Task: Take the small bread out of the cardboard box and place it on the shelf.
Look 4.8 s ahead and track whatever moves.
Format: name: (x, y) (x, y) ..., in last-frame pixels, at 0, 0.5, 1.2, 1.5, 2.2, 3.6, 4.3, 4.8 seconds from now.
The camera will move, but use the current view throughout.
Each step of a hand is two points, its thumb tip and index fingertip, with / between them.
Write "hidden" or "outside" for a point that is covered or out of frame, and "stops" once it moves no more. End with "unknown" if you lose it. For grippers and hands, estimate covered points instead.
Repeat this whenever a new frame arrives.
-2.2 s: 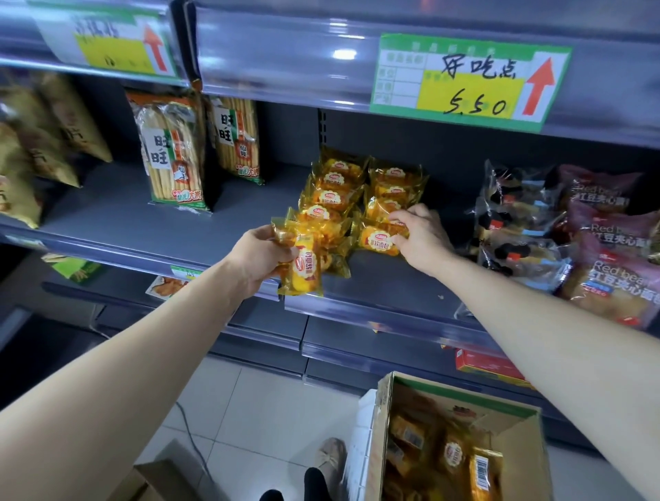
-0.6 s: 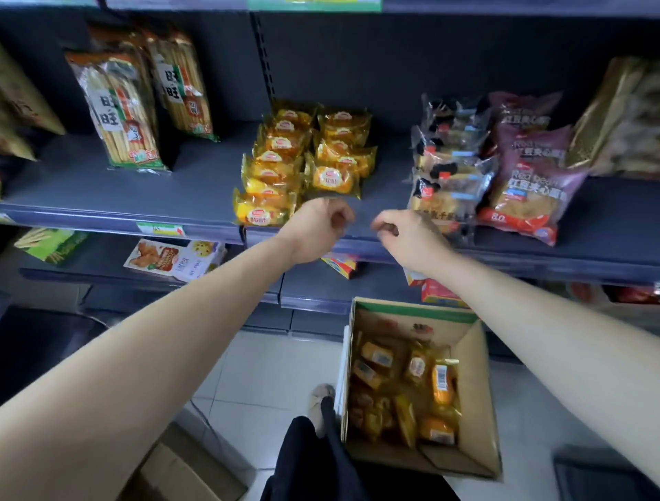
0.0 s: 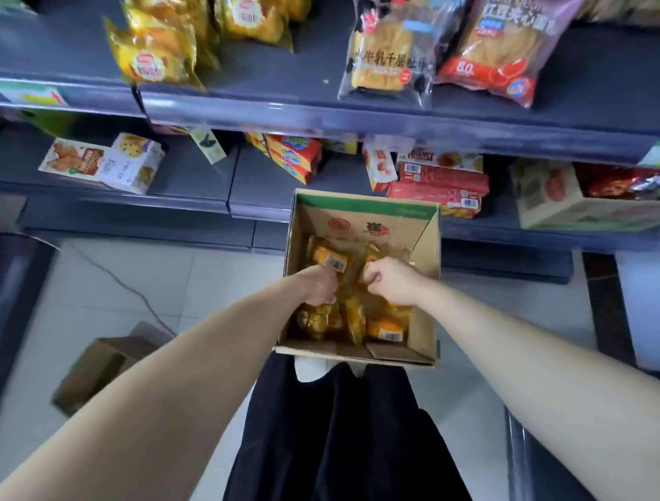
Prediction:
small bread in yellow wrapper: hidden (328, 309) (334, 182) (282, 61) outside outside outside outside
small bread in yellow wrapper: (355, 319) (355, 325) (406, 173) (395, 43) outside outside (247, 32) (246, 33)
left hand: (331, 296)/(335, 290) (325, 304)/(319, 303) (332, 136)/(330, 144) outside/(262, 15) outside outside outside outside
right hand: (367, 287)/(362, 283) (346, 307)/(338, 290) (429, 163)/(433, 157) (438, 3)/(430, 5) outside outside (272, 32)/(281, 4) outside

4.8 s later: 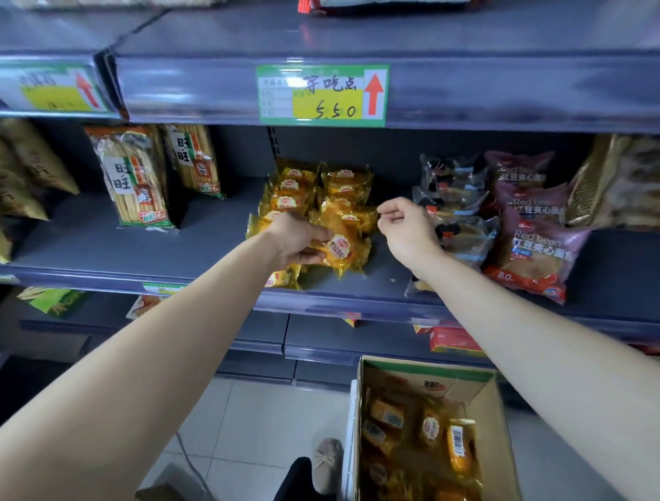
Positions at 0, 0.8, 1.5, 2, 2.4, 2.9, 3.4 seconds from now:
small bread in yellow wrapper: (343, 248) (334, 279) stops
small bread in yellow wrapper: (388, 414) (388, 414) (388, 414) (395, 417) (387, 409) (431, 367) (388, 260)
small bread in yellow wrapper: (458, 445) (458, 445) (458, 445) (456, 448) (449, 441) (502, 389) (487, 284)
left hand: (333, 236)/(327, 233) (312, 272)/(315, 246) (418, 394)/(414, 389) (401, 427)/(402, 417) (395, 412)/(400, 400) (432, 360)/(446, 361) (401, 241)/(411, 251)
right hand: (382, 217)/(376, 209) (376, 230)/(364, 228) (458, 395)/(448, 392) (444, 441)/(459, 417) (440, 442)/(458, 411) (511, 385)/(496, 382) (485, 290)/(453, 268)

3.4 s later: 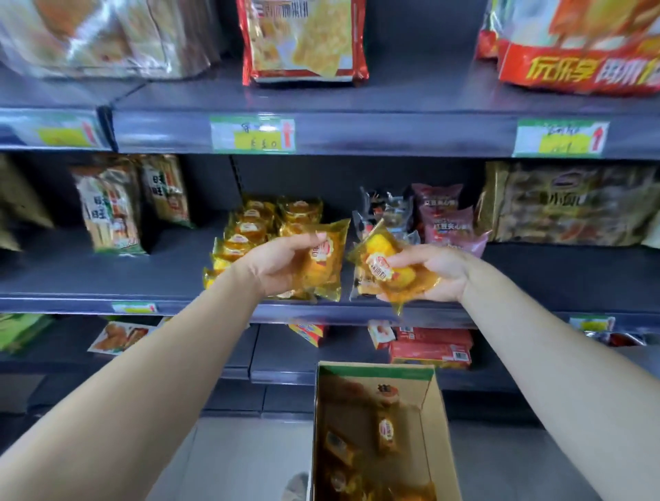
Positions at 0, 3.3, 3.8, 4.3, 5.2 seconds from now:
small bread in yellow wrapper: (321, 258) (341, 209) (338, 215) stops
small bread in yellow wrapper: (390, 269) hidden hidden hidden (337, 207)
right hand: (383, 269)/(369, 261) (332, 195)/(338, 185) unknown

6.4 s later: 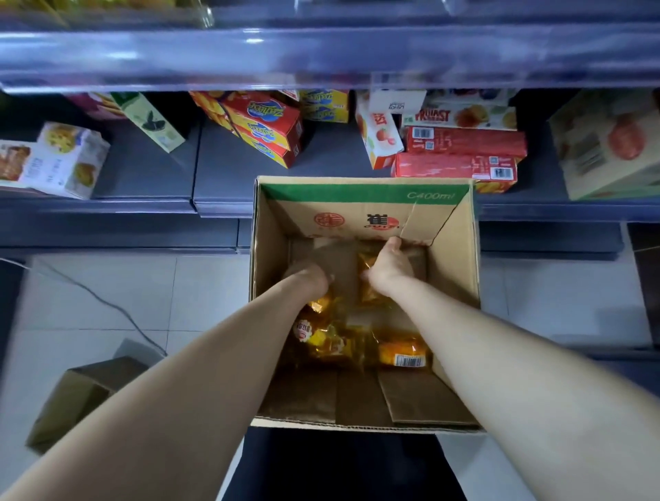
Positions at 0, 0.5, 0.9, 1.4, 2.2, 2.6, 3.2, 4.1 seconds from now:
small bread in yellow wrapper: (319, 300) (349, 259) (376, 127) hidden outside outside outside outside
small bread in yellow wrapper: (371, 281) (409, 262) (561, 76) hidden outside outside outside outside
left hand: (329, 275)/(317, 278) (370, 242)/(340, 227) (361, 169)/(352, 89) unknown
right hand: (373, 271)/(394, 240) (389, 249)/(402, 223) outside/(546, 18) unknown

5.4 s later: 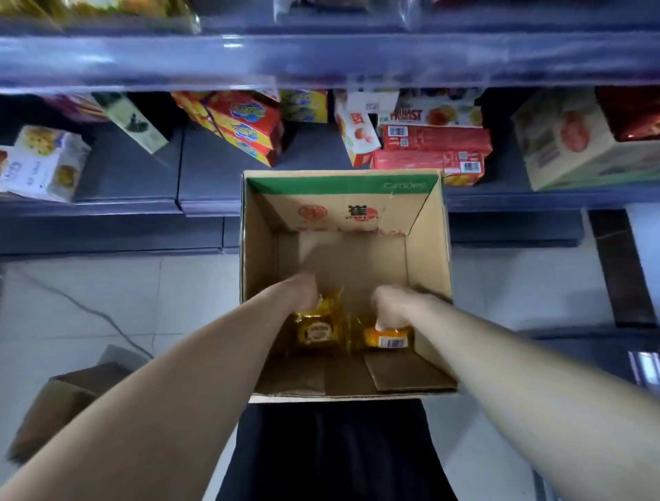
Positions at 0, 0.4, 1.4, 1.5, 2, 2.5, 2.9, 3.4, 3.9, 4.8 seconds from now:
small bread in yellow wrapper: (320, 305) (329, 279) outside outside outside outside outside outside outside outside
small bread in yellow wrapper: (387, 336) (390, 324) outside outside outside outside outside outside outside outside
left hand: (315, 296)/(313, 284) (325, 287)/(323, 257) outside outside outside outside outside outside outside (332, 253)/(332, 247)

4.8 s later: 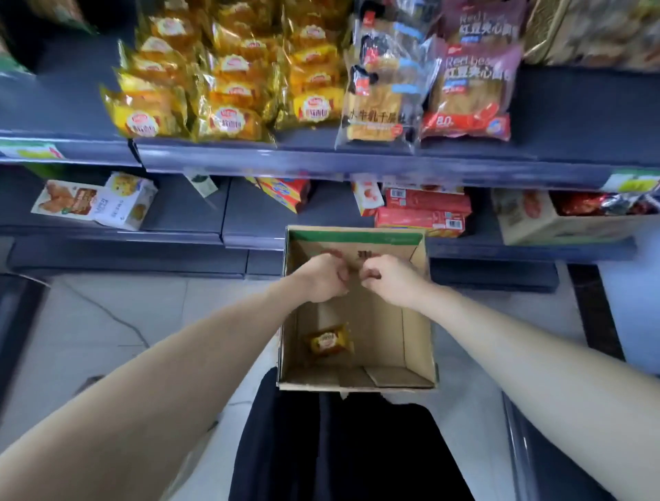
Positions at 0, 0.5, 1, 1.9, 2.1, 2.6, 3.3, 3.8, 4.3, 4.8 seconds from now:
small bread in yellow wrapper: (329, 341) (331, 343) (366, 267) (303, 121) stops
left hand: (346, 287)/(346, 283) (317, 336)/(320, 342) (347, 267)/(350, 252) (275, 115)/(261, 108) (277, 113)/(253, 109) (270, 125)/(281, 104) (238, 75)/(253, 67) (277, 93)/(268, 67) (272, 78)/(267, 42) (273, 50)/(275, 42)
right hand: (361, 280)/(360, 282) (346, 338)/(348, 335) (363, 263)/(365, 228) (370, 65)/(355, 57) (373, 70)/(358, 63) (376, 92)/(362, 92) (341, 67)/(348, 66) (342, 70)/(350, 75) (335, 43)/(353, 70) (342, 26)/(358, 47)

